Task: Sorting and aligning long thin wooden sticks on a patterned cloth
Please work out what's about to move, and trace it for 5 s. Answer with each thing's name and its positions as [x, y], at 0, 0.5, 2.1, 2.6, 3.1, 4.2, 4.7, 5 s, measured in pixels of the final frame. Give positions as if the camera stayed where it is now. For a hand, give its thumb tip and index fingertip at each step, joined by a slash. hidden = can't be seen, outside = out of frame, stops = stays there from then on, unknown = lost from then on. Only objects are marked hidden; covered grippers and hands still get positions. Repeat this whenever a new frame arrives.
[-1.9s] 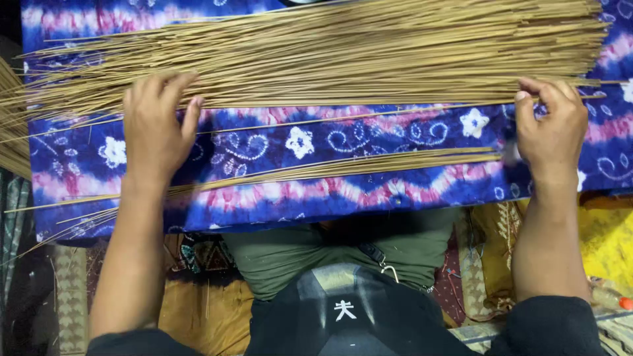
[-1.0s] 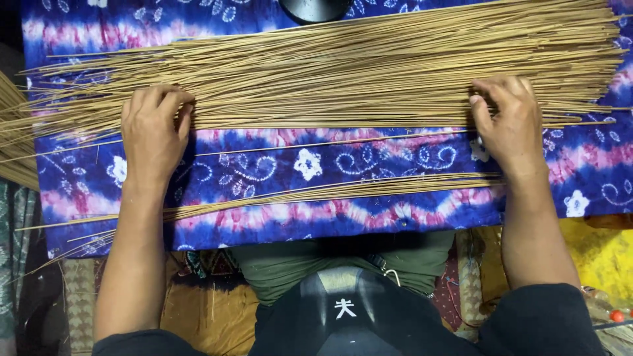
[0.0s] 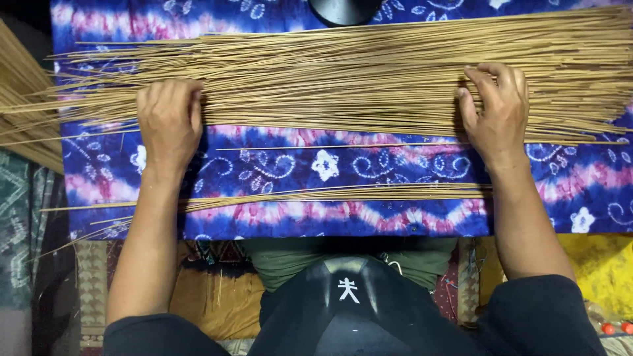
long thin wooden stick: hidden hidden hidden hidden hidden [476, 219] [466, 208] [462, 198]
left hand: [196, 94]/[199, 89] [144, 106]/[138, 80] unknown
right hand: [464, 88]/[466, 71] [456, 84]/[458, 70] [441, 67]/[444, 54] [441, 37]/[441, 29] [602, 48]/[592, 47] [376, 207]/[368, 201] [305, 208]/[301, 207] [292, 203]/[289, 201]

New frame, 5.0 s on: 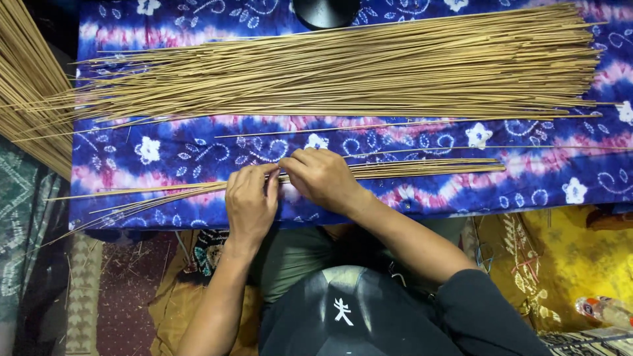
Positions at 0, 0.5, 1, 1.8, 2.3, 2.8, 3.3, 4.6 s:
long thin wooden stick: [445, 148] [429, 148] [422, 156] [408, 162] [413, 152] [424, 149] [426, 161] [413, 153]
left hand: [276, 173]/[276, 171] [252, 174]/[254, 169] [256, 176]/[262, 166] [251, 182]/[260, 170] [239, 180]/[248, 169] [245, 177]/[249, 173] [242, 177]/[239, 173] [242, 182]/[243, 174]
right hand: [287, 168]/[284, 167] [283, 165]/[277, 164] [274, 171]/[267, 170] [277, 174]/[268, 172] [272, 169]/[267, 166] [268, 170]/[261, 171] [258, 174]/[252, 175] [268, 169]/[260, 169]

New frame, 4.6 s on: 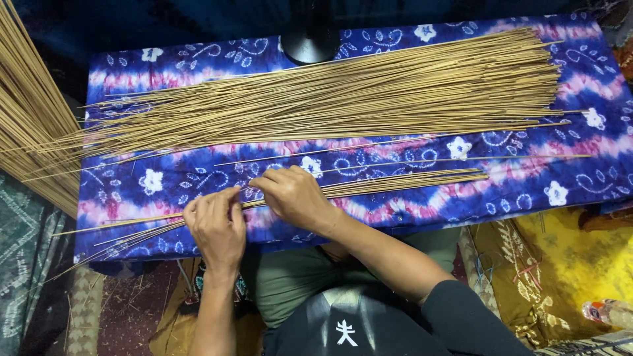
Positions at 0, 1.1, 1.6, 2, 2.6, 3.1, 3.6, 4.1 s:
long thin wooden stick: [396, 162] [380, 176] [365, 180] [358, 183] [349, 185] [342, 184] [327, 183] [317, 182]
left hand: [238, 201]/[239, 193] [243, 196]/[243, 191] [250, 197]/[248, 196] [252, 197]/[249, 200] [255, 198]/[252, 201] [263, 197]/[259, 200] [265, 195]/[261, 197] [272, 194]/[268, 195]
right hand: [262, 186]/[254, 187] [257, 191]/[249, 193] [264, 193]/[257, 195] [268, 195]/[261, 197] [268, 196]/[261, 199] [274, 194]/[269, 197] [278, 192]/[272, 194] [285, 190]/[279, 192]

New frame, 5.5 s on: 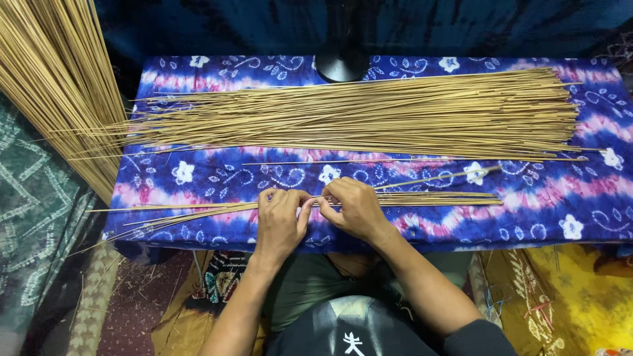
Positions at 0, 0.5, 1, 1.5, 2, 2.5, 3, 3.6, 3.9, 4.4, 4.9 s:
long thin wooden stick: [312, 197] [309, 192] [312, 190] [305, 187] [303, 183] [288, 187] [268, 199] [252, 201] [243, 202] [239, 203] [224, 200]
left hand: [314, 200]/[310, 201] [310, 195]/[313, 193] [308, 196]/[312, 191] [315, 195]/[322, 187] [315, 190]/[324, 183] [310, 194]/[319, 183] [329, 199]/[330, 188] [332, 199]/[333, 197] [330, 201]/[331, 190] [330, 199]/[337, 192] [320, 196]/[325, 193]
right hand: [319, 199]/[325, 199] [323, 195]/[320, 191] [333, 192]/[327, 188] [342, 189]/[334, 187] [352, 188]/[341, 181] [353, 188]/[345, 185] [346, 193]/[348, 192] [354, 194]/[361, 195] [359, 192]/[362, 191] [367, 191]/[367, 187] [386, 188]/[377, 184]

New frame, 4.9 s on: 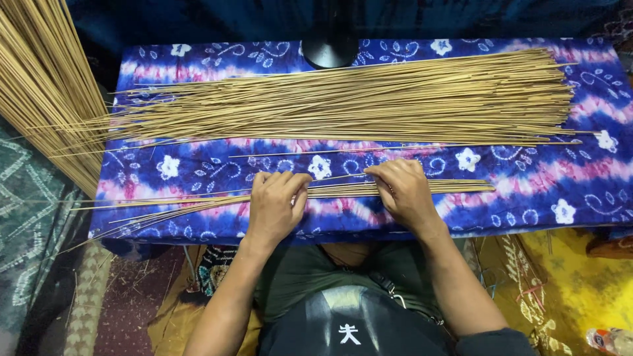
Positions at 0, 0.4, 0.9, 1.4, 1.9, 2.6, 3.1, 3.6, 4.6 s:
long thin wooden stick: [208, 194] [199, 189] [200, 188] [204, 193] [209, 191] [213, 190] [228, 183] [256, 182] [325, 179]
left hand: [307, 187]/[312, 183] [316, 188]/[317, 181] [333, 187]/[339, 178] [333, 181]/[344, 167] [326, 182]/[339, 167] [314, 182]/[331, 171] [320, 183]/[337, 171] [325, 187]/[339, 172] [324, 187]/[336, 175]
right hand: [375, 176]/[366, 173] [372, 180]/[381, 183] [376, 182]/[377, 170] [396, 175]/[384, 170] [412, 178]/[398, 170] [411, 179]/[395, 169] [396, 178]/[381, 170] [384, 178]/[372, 175] [367, 180]/[361, 177]

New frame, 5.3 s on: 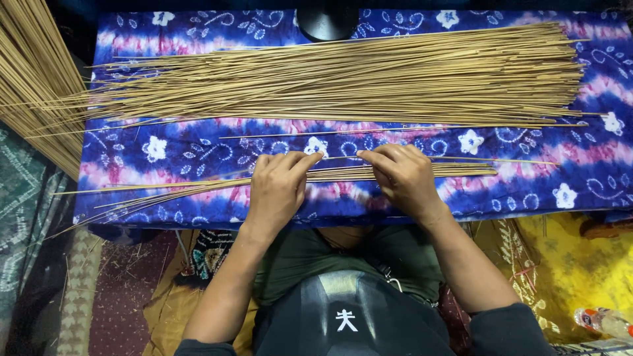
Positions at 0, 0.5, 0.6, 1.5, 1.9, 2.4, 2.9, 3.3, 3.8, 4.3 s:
long thin wooden stick: [341, 157] [351, 155] [351, 154] [364, 158] [374, 152] [381, 149] [399, 152] [413, 158] [429, 161] [430, 161]
left hand: [305, 171]/[321, 157] [304, 172]/[319, 152] [297, 171]/[314, 155] [313, 171]/[328, 156] [295, 169]/[310, 155] [291, 168]/[306, 153] [286, 168]/[299, 156] [293, 169]/[303, 153] [285, 170]/[297, 153] [280, 172]/[292, 155]
right hand: [374, 161]/[362, 156] [371, 160]/[358, 154] [372, 159]/[360, 152] [359, 160]/[347, 156] [367, 154]/[356, 147] [369, 153]/[357, 148] [362, 152]/[351, 149] [353, 158]/[342, 155] [344, 159]/[333, 157] [335, 159]/[325, 156]

